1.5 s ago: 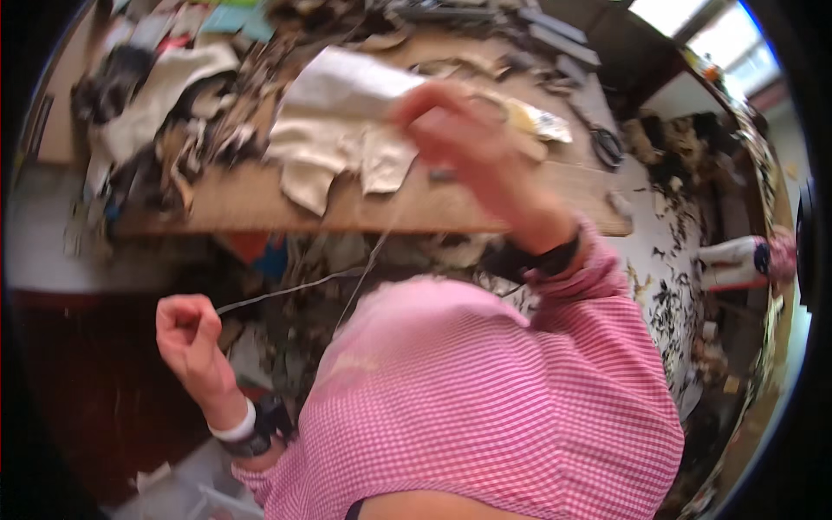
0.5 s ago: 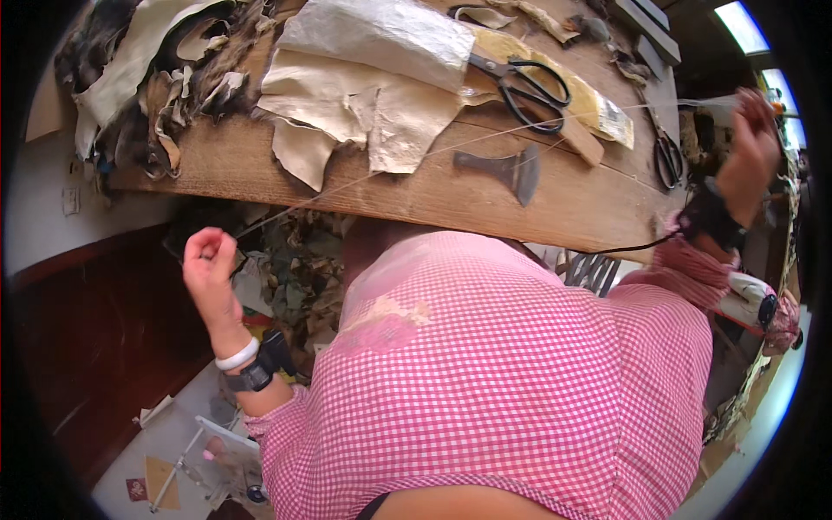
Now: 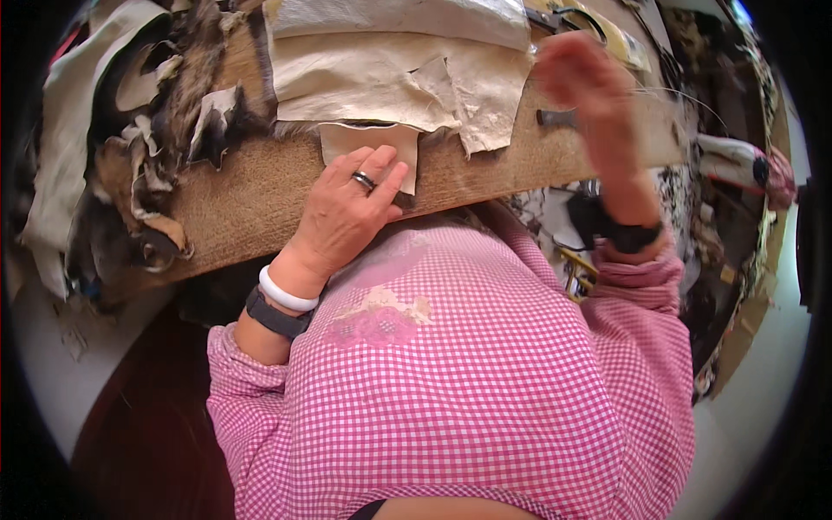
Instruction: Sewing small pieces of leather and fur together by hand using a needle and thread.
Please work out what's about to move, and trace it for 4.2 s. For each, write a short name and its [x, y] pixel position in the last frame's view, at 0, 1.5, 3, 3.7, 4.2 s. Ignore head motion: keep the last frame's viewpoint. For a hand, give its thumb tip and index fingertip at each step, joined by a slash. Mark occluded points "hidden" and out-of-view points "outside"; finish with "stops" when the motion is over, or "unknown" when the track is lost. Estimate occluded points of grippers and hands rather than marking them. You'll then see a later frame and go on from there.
sewing needle with white thread: [650, 90] [394, 119] [366, 88] [358, 102] [347, 96]
left hand: [391, 207]/[400, 168] [332, 146]/[315, 142] [339, 120]/[345, 107] stops
right hand: [565, 67]/[559, 58] [402, 124]/[413, 117] [368, 98]/[365, 86] [372, 84]/[364, 81] [364, 119]/[361, 87]

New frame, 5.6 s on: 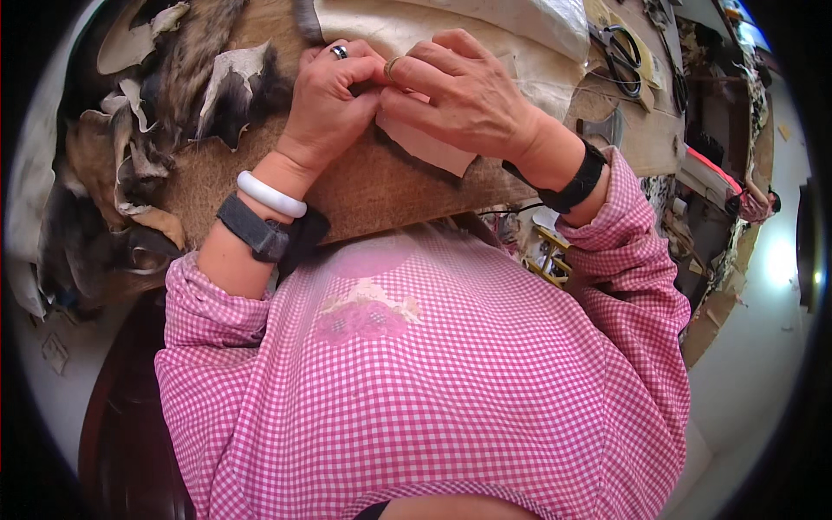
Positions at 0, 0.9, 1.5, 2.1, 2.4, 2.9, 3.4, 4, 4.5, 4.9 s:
sewing needle with white thread: [383, 88] [631, 99] [419, 74] [416, 73] hidden hidden hidden [673, 103] [660, 119] [608, 101]
small cream fur-backed leather patch: [426, 140] [436, 129] [433, 131] [430, 136] [439, 147] [436, 146] [441, 143] [447, 139] [434, 132] [434, 132]
right hand: [409, 109]/[403, 103] [755, 126]/[753, 116] [433, 66]/[427, 59] [421, 99]/[425, 62] [419, 101]/[419, 63] [412, 97]/[398, 76] [389, 109]/[373, 99] unknown

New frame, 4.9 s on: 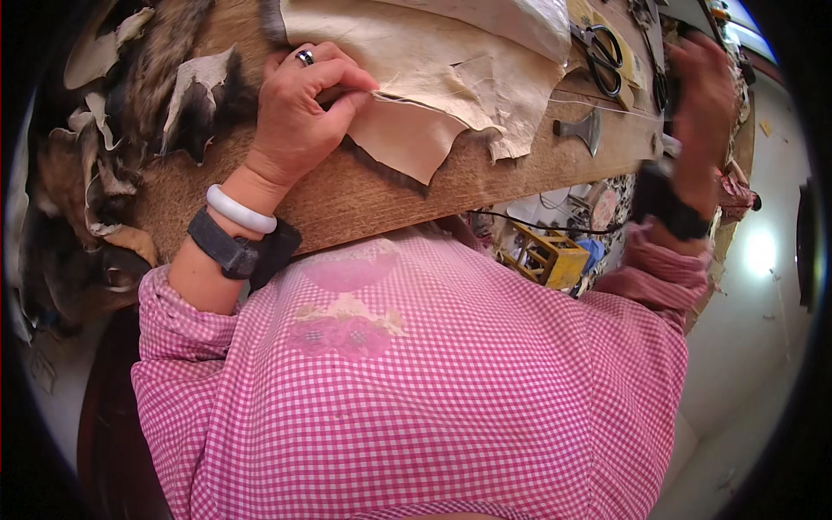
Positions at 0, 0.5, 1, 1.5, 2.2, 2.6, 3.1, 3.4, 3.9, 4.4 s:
sewing needle with white thread: [585, 99] [393, 80] [387, 77] [390, 81] [386, 81] [373, 87] [348, 100] [581, 13] [485, 43] [390, 77]
small cream fur-backed leather patch: [406, 135] [406, 135] [408, 135] [410, 136] [403, 143] [395, 134] [389, 143] [412, 129] stops
right hand: [694, 62]/[689, 51] [403, 98]/[412, 80] [405, 64]/[402, 57] [403, 66]/[402, 60] [392, 106]/[393, 63] [380, 112]/[373, 82] [357, 130]/[348, 124] [721, 33]/[706, 31] [511, 36]/[503, 24] [402, 62]/[399, 57]

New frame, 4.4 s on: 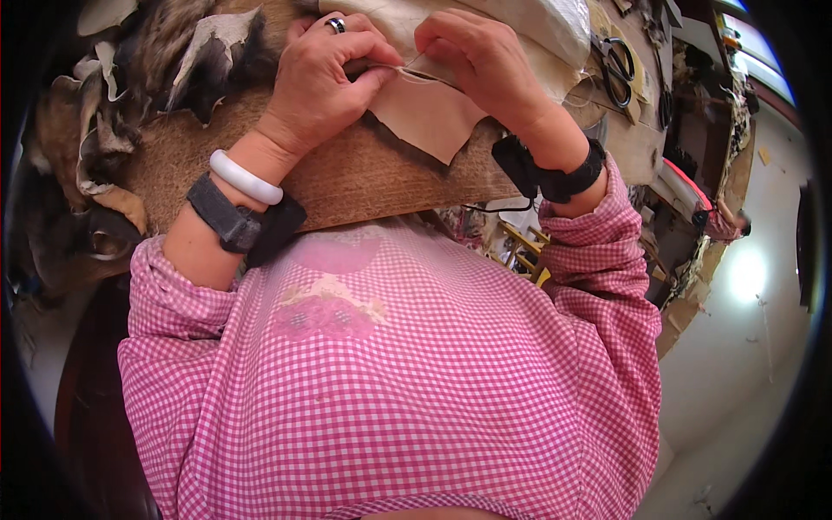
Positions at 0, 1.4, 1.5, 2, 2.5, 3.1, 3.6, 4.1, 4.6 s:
sewing needle with white thread: [412, 60] [388, 56] [379, 64] [643, 86] [409, 59] [412, 56] [396, 80] [382, 67] [381, 75]
small cream fur-backed leather patch: [428, 116] [411, 114] [410, 115] [432, 111] [426, 112] [427, 115] [414, 112] [411, 110] [414, 117]
right hand: [426, 47]/[424, 41] [401, 86]/[401, 76] [385, 83]/[388, 74] unknown

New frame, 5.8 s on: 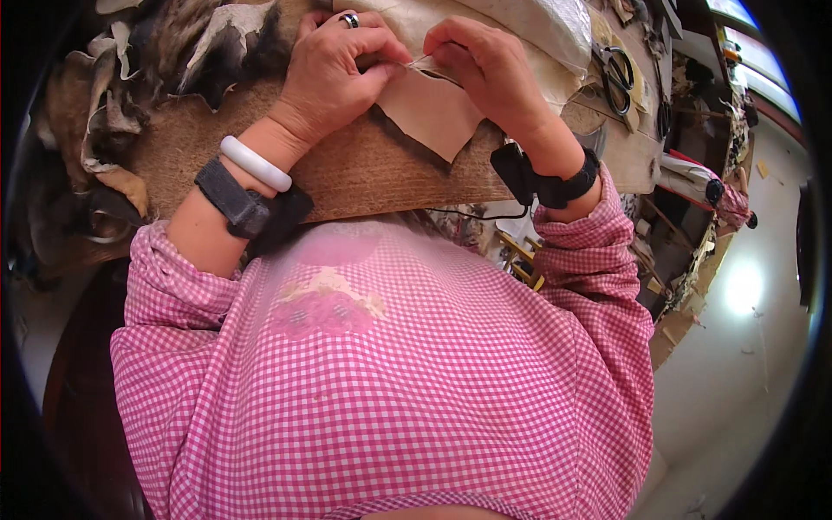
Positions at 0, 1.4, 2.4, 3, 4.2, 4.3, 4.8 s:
sewing needle with white thread: [420, 60] [398, 87] [503, 63] [503, 63] [479, 64] stops
small cream fur-backed leather patch: [432, 112] [419, 111] [445, 119] [420, 141] [416, 133] stops
flared metal leather knife: [593, 139] [593, 139] [593, 139] [593, 139] [593, 139] [585, 144] [640, 165]
left hand: [391, 67]/[400, 64] [394, 59]/[398, 56] [397, 142]/[425, 115] [396, 135]/[407, 87] [389, 55]/[390, 64] [387, 52]/[388, 61] [388, 43]/[388, 54]
right hand: [436, 53]/[432, 44] [420, 74]/[405, 59] [544, 78]/[547, 43] [439, 168]/[432, 116] [570, 135]/[574, 117] [569, 144]/[575, 126] [667, 130]/[658, 122]

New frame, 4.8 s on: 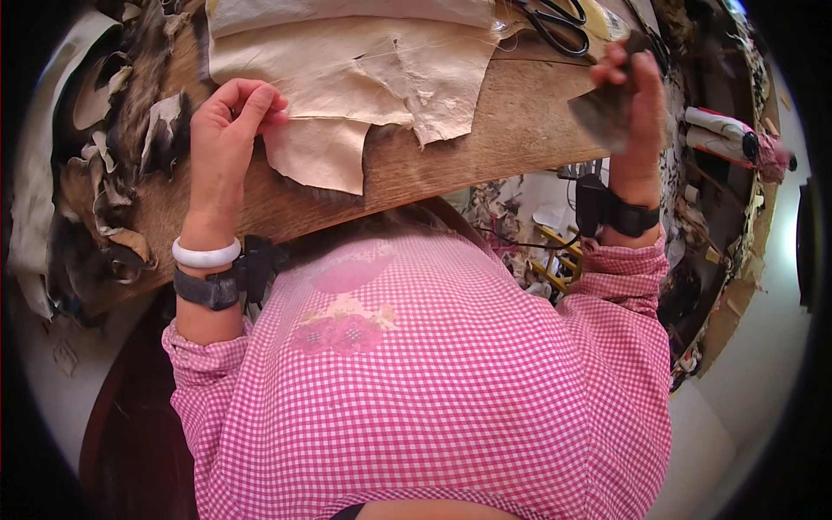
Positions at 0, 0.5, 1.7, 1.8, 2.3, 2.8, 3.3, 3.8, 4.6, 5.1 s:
sewing needle with white thread: [358, 62] [326, 57] [342, 68] [349, 68] [425, 58] outside outside [504, 3] [488, 12] [435, 87]
flared metal leather knife: [611, 107] [498, 88] [412, 105] [438, 104] [571, 101] [589, 103] [589, 103] [589, 103] [589, 103] hidden
left hand: [267, 86]/[277, 93] [269, 83]/[271, 87] [258, 99]/[254, 103] [259, 98]/[255, 106] [297, 123]/[291, 135] [321, 149]/[316, 162] [352, 138]/[344, 150] [389, 104]/[377, 110] [229, 142]/[230, 138] [456, 113]/[424, 16]
right hand: [633, 51]/[619, 46] [534, 44]/[502, 48] [378, 116]/[384, 99] [411, 117]/[413, 96] [557, 102]/[545, 71] outside outside outside outside [455, 90]/[440, 84]

